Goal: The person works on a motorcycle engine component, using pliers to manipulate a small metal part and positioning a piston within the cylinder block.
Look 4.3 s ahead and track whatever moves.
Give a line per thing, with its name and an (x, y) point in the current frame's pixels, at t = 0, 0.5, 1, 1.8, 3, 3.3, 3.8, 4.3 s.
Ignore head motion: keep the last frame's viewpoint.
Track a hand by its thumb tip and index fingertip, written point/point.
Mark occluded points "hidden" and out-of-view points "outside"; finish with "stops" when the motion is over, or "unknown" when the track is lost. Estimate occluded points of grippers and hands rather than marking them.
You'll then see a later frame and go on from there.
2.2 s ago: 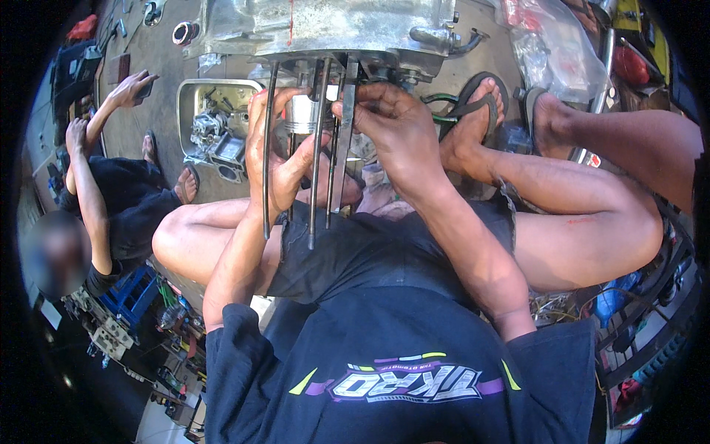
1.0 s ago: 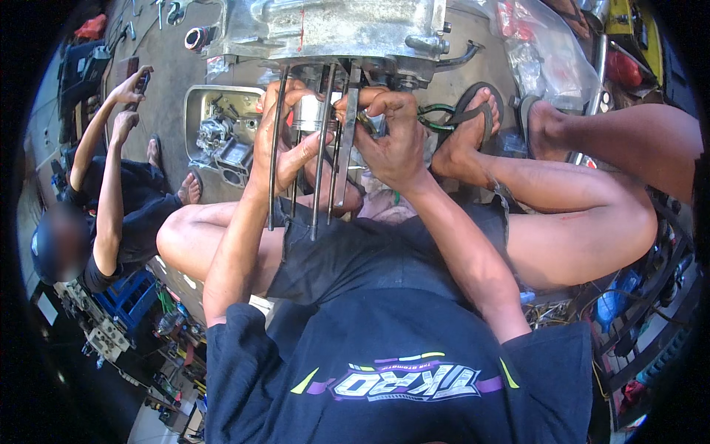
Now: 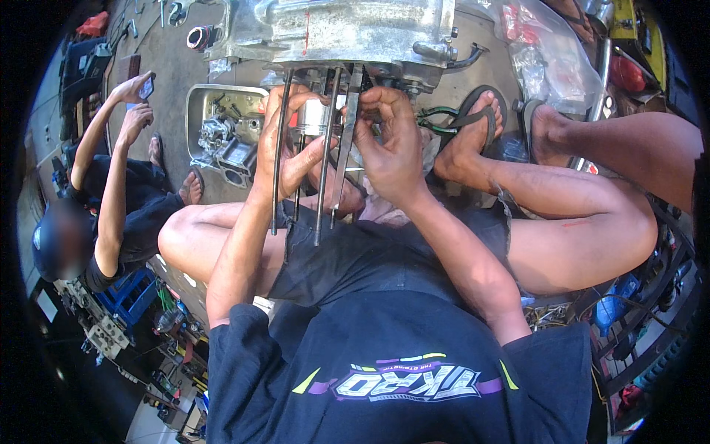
silver piston: (315, 118) (315, 117) (314, 117) (306, 113) (312, 117) (312, 119) (312, 125) (312, 135)
left hand: (334, 144)/(320, 102) (339, 139)/(319, 107) (341, 135)/(321, 108) (323, 135)/(292, 102) (326, 136)/(298, 105) (330, 139)/(299, 108) (331, 145)/(298, 112) (331, 157)/(297, 120)
right hand: (353, 123)/(365, 98) (348, 124)/(360, 98) (350, 121)/(362, 97) (346, 121)/(350, 103) (346, 121)/(343, 109) (352, 123)/(344, 112) (356, 122)/(360, 106) (353, 139)/(363, 124)

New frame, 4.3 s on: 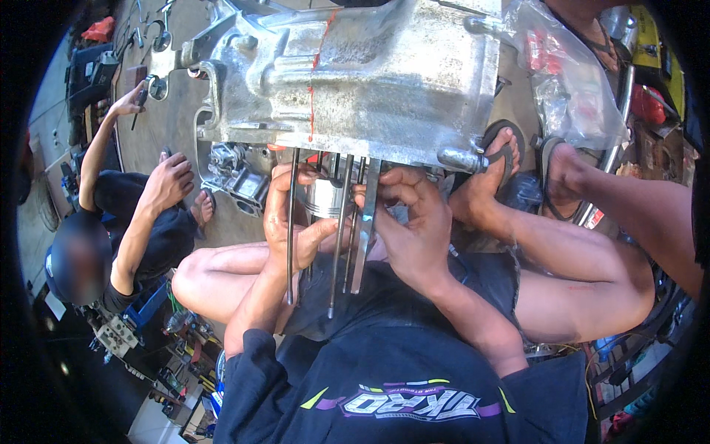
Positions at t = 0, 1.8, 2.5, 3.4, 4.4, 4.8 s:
left hand: (345, 222)/(309, 179) (348, 228)/(309, 186) (351, 227)/(312, 184) (349, 223)/(313, 182) (372, 329)/(361, 325) (366, 334)/(366, 328)
right hand: (368, 203)/(378, 185) (369, 210)/(379, 195) (374, 209)/(365, 198) (375, 206)/(363, 192) (383, 340)/(373, 325) (380, 342)/(371, 336)

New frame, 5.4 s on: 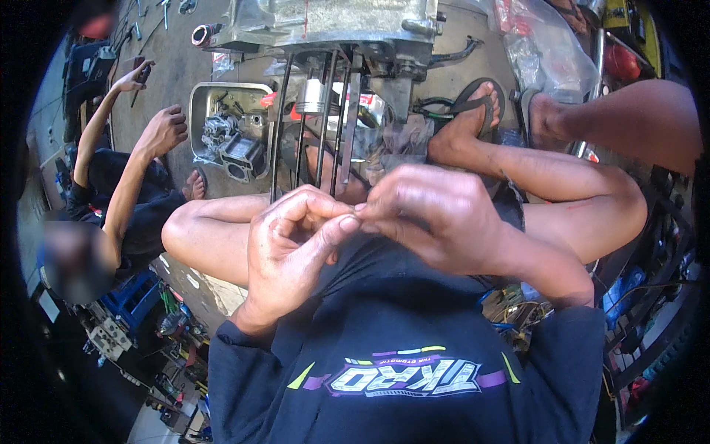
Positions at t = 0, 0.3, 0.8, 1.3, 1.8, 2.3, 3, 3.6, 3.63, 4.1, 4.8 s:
small metal circlip: (356, 214) (398, 117) hidden hidden hidden hidden hidden hidden hidden hidden hidden
left hand: (352, 220)/(349, 220) (293, 164)/(286, 141) (314, 125)/(318, 75) (312, 117)/(320, 76) (320, 122)/(317, 80) (311, 122)/(322, 80) (318, 122)/(318, 88) (310, 124)/(324, 89) (310, 124)/(324, 90) (310, 123)/(322, 89) (318, 124)/(322, 86)
right hand: (374, 228)/(376, 210) (394, 129)/(392, 121) (356, 103)/(353, 89) (353, 107)/(352, 95) (351, 110)/(354, 97) (348, 112)/(349, 98) (349, 111)/(346, 105) (345, 101)/(347, 99) (345, 102)/(347, 99) (353, 106)/(353, 97) (357, 106)/(354, 95)

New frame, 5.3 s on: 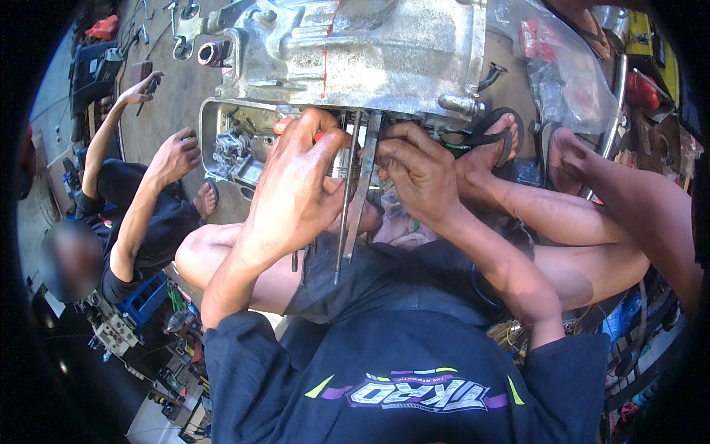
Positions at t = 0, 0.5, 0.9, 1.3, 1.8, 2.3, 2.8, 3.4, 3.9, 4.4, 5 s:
right hand: (385, 159)/(374, 150) (377, 163)/(373, 150) (368, 164)/(365, 152) (369, 159)/(364, 164) (369, 158)/(369, 168) (369, 157)/(372, 172) (365, 161)/(365, 173) (368, 162)/(367, 170) (364, 162)/(360, 166) (363, 166)/(354, 162) (362, 158)/(353, 152)

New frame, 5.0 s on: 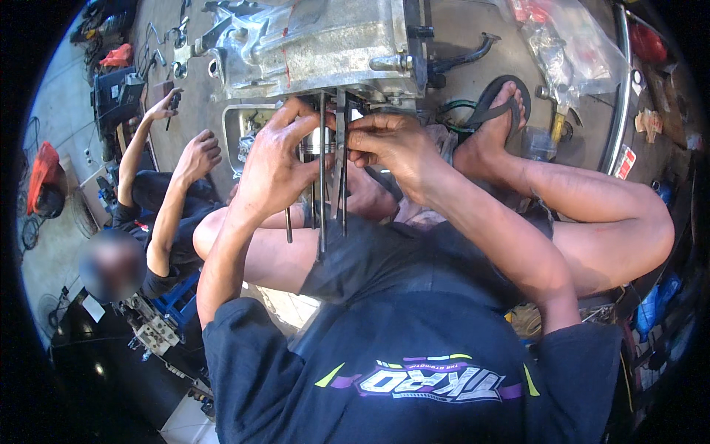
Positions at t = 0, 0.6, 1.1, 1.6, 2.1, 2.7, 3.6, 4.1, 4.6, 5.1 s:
left hand: (324, 158)/(325, 126) (334, 153)/(331, 121) (329, 155)/(324, 121) (315, 163)/(328, 123) (327, 158)/(330, 124) (330, 157)/(334, 125) (342, 156)/(340, 122) (349, 159)/(345, 124) stops
right hand: (347, 137)/(343, 134) (359, 135)/(345, 123) (349, 128)/(340, 122) (344, 138)/(343, 125) (348, 135)/(350, 128) (368, 137)/(369, 128) (378, 129)/(378, 122) (384, 131)/(383, 125) stops

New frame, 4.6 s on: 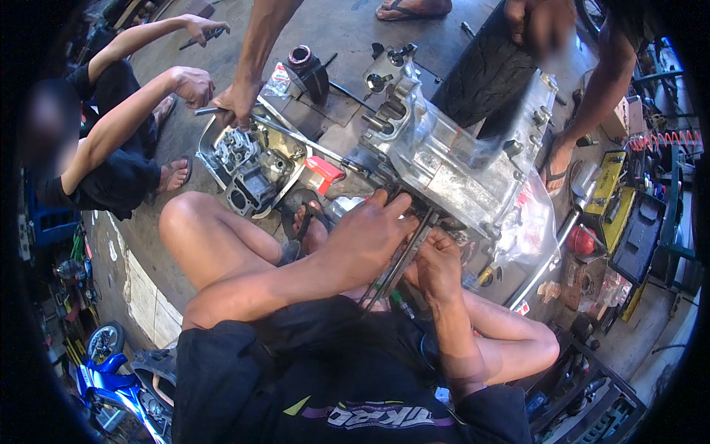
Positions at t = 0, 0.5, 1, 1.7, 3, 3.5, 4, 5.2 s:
silver piston: hidden hidden hidden (393, 232) (386, 234) (377, 240) (368, 237) (366, 239)
left hand: (390, 243)/(413, 220) (391, 244)/(415, 224) (388, 242)/(412, 222) (380, 241)/(402, 219) (372, 241)/(399, 224) (363, 245)/(391, 230) (374, 244)/(393, 228) (359, 252)/(379, 227)
right hand: (413, 237)/(415, 232) (414, 238)/(417, 233) (413, 240)/(415, 236) (407, 238)/(405, 232) (403, 238)/(402, 239) (394, 251)/(391, 241) (392, 267)/(402, 252) (397, 251)/(398, 243)

